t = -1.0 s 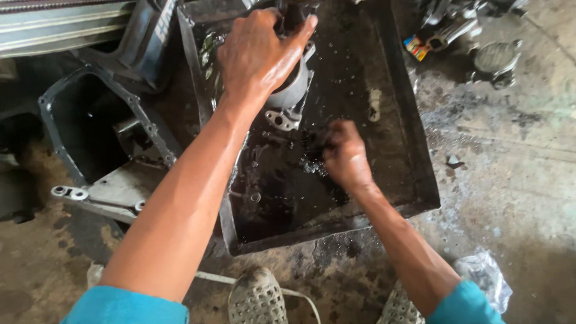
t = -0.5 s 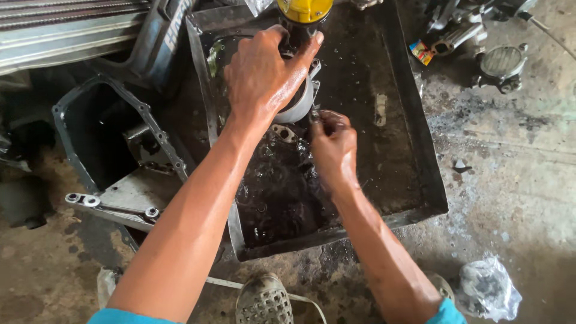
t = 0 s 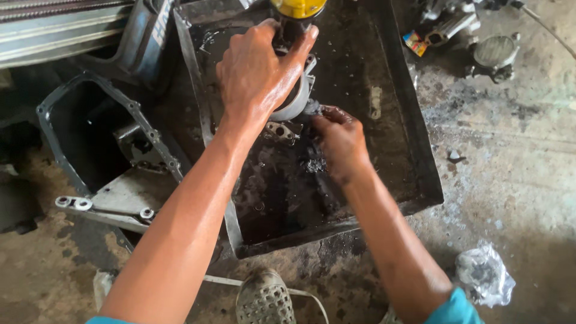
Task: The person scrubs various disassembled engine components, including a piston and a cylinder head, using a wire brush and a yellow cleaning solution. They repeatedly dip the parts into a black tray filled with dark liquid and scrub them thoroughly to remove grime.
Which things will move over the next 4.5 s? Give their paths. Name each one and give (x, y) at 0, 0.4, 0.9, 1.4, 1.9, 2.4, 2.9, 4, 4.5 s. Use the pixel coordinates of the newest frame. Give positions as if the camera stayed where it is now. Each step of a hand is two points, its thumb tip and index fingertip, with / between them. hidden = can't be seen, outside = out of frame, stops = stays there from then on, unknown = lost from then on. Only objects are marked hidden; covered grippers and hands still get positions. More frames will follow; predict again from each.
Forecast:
metal oil filter housing with yellow cap: (292, 86) (252, 87) (239, 89) (242, 113) (291, 128) (286, 129) (284, 139) (296, 109) (294, 113)
dark scrubbing rag: (312, 117) (315, 139) (290, 114) (306, 122) (323, 63) (360, 99) hidden (405, 116) (394, 103)
left hand: (314, 37)/(288, 43) (264, 21)/(256, 36) (244, 26)/(237, 42) (266, 74)/(247, 62) (267, 75)/(276, 85) (294, 135)/(277, 101) (284, 123)/(269, 51) (260, 44)/(270, 62) (279, 70)/(292, 84)
right hand: (317, 120)/(317, 112) (320, 144)/(313, 124) (288, 124)/(292, 111) (305, 140)/(308, 112) (338, 88)/(334, 53) (346, 104)/(348, 92) (318, 149)/(323, 115) (404, 102)/(396, 98) (403, 60)/(372, 65)

